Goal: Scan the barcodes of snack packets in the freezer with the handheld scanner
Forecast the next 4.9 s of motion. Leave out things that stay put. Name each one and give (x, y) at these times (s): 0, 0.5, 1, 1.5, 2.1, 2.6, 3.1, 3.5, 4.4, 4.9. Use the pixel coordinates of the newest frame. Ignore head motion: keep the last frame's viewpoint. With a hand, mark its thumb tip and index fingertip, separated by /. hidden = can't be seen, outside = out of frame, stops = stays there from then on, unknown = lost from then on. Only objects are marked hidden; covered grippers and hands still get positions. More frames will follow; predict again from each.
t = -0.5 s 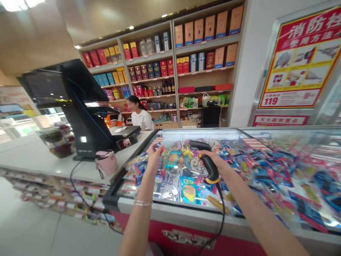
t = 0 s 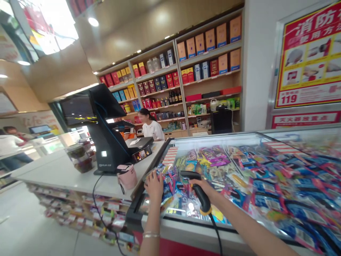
black and yellow barcode scanner: (199, 190) (198, 192) (198, 188) (258, 165) (276, 172) (275, 172) (279, 175) (278, 180) stops
clear packet with yellow snack: hidden hidden hidden (248, 183) (248, 183) (243, 175) (223, 160) (222, 158) stops
left hand: (159, 175)/(156, 171) (159, 176)/(154, 172) (159, 174)/(154, 172) (216, 166)/(213, 161) (245, 200)/(245, 178) (242, 179)/(243, 172) (221, 158)/(216, 158) stops
right hand: (190, 181)/(191, 186) (190, 184)/(191, 187) (191, 180)/(191, 182) (243, 154)/(245, 159) (259, 161)/(262, 165) (259, 163)/(262, 167) (262, 168)/(263, 170) (263, 178)/(263, 178) (263, 179)/(263, 182) (264, 179)/(260, 180)

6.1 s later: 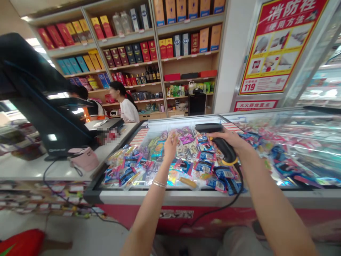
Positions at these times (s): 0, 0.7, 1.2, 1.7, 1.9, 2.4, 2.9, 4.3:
black and yellow barcode scanner: (220, 141) (156, 161) (155, 165) (176, 157) (193, 153) (224, 160) (220, 161) (220, 161)
clear packet with yellow snack: (174, 135) (117, 157) (118, 155) (122, 155) stops
blue and pink snack packet: hidden hidden hidden hidden hidden (188, 158) (191, 143) (188, 142)
left hand: (175, 136)/(174, 132) (134, 158)/(134, 154) (133, 158)/(134, 154) (147, 150)/(147, 147) (165, 154)/(167, 148) (186, 164)/(192, 155) (189, 139)/(194, 144) (194, 144)/(189, 133)
right hand: (206, 135)/(208, 137) (150, 157)/(151, 159) (149, 161)/(149, 163) (169, 151)/(170, 154) (186, 147)/(187, 151) (215, 150)/(216, 154) (213, 152)/(213, 155) (211, 151)/(213, 154)

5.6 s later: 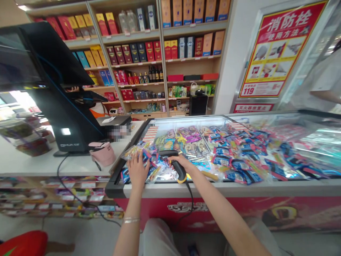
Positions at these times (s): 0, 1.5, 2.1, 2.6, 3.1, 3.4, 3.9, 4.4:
black and yellow barcode scanner: (175, 164) (250, 145) (251, 148) (254, 148) (252, 148) stops
blue snack packet with pink edges: (221, 151) (223, 150) (219, 136) stops
left hand: (148, 160)/(142, 151) (224, 154)/(222, 145) (216, 139)/(215, 131) (216, 141)/(216, 131) (217, 141)/(215, 131) (219, 140)/(217, 131) (218, 140)/(220, 137) (216, 141)/(217, 138)
right hand: (169, 159)/(169, 162) (240, 139)/(242, 141) (247, 142)/(245, 145) (250, 142)/(247, 141) (248, 143)/(246, 143) stops

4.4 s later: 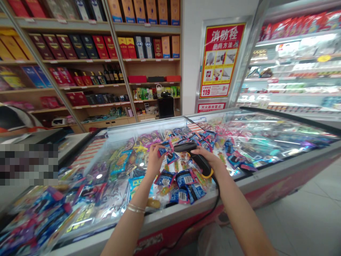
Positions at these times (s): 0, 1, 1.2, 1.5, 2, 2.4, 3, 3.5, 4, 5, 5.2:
black and yellow barcode scanner: (196, 157) (196, 158) (196, 158) (196, 158) (193, 160) (192, 159) (193, 159) (190, 154) (127, 176) (97, 206) (104, 207)
blue snack packet with pink edges: (165, 148) (165, 148) (162, 149) (155, 147) (161, 148) (164, 151) (164, 151) (159, 148) (50, 180) (15, 223) (14, 217)
left hand: (164, 152)/(164, 149) (166, 153)/(165, 145) (163, 149)/(161, 146) (161, 149)/(154, 145) (165, 151)/(160, 143) (167, 156)/(162, 144) (168, 156)/(163, 145) (162, 149)/(158, 143) (59, 178)/(52, 170) (21, 220)/(17, 211) (18, 220)/(15, 208)
right hand: (191, 152)/(191, 151) (191, 153)/(190, 151) (191, 152)/(191, 151) (191, 154)/(190, 151) (188, 157)/(188, 153) (188, 157)/(186, 154) (188, 156)/(187, 153) (184, 151)/(185, 149) (122, 169)/(122, 172) (86, 202)/(87, 202) (94, 202)/(95, 203)

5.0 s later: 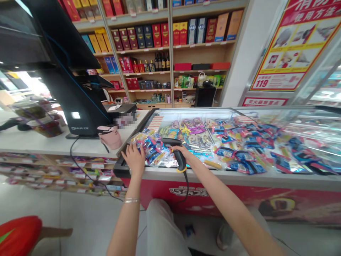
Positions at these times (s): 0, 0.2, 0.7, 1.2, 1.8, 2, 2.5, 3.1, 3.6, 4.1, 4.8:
black and yellow barcode scanner: (177, 153) (186, 154) (242, 152) (260, 158) (254, 152) (252, 154) (252, 154) (252, 147) (252, 147) (252, 148) (188, 148)
clear packet with long yellow snack: (213, 164) (213, 164) (213, 164) (212, 154) (205, 131) (208, 130) (211, 129) (219, 132) (220, 133) (219, 134) (143, 135)
left hand: (141, 147)/(136, 143) (142, 146)/(137, 141) (205, 159)/(206, 151) (214, 159)/(213, 155) (206, 128)/(204, 129) (207, 130)/(206, 129) (215, 132)/(213, 127) (222, 137)/(222, 134) (225, 138)/(226, 134) (223, 139)/(224, 136) (143, 138)/(140, 131)
right hand: (172, 148)/(171, 149) (180, 149)/(179, 150) (234, 143)/(232, 144) (254, 149)/(248, 148) (248, 143)/(243, 145) (246, 145)/(241, 147) (245, 145)/(239, 147) (246, 140)/(242, 141) (245, 139)/(242, 141) (246, 140)/(243, 142) (183, 142)/(180, 143)

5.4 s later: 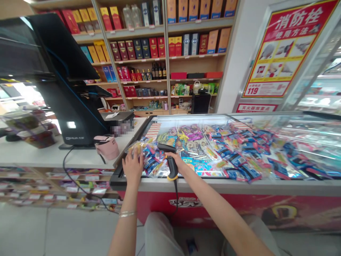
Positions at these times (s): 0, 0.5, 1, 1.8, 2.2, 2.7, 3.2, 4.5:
black and yellow barcode scanner: (170, 159) (171, 161) (211, 152) (261, 156) stops
blue and pink snack packet: hidden hidden hidden (225, 149) (226, 136) (224, 136) (225, 137) (226, 133)
left hand: (142, 155)/(136, 148) (142, 155)/(136, 148) (174, 143)/(167, 135) (224, 153)/(226, 145) (226, 136)/(223, 131) (227, 141)/(224, 132) (220, 142)/(226, 134) (229, 140)/(234, 132)
right hand: (166, 154)/(165, 155) (167, 154)/(166, 155) (208, 145)/(205, 146) (254, 148)/(249, 150) (256, 149)/(250, 151) (256, 149)/(249, 150) (254, 151)/(248, 151) (253, 149)/(246, 149)

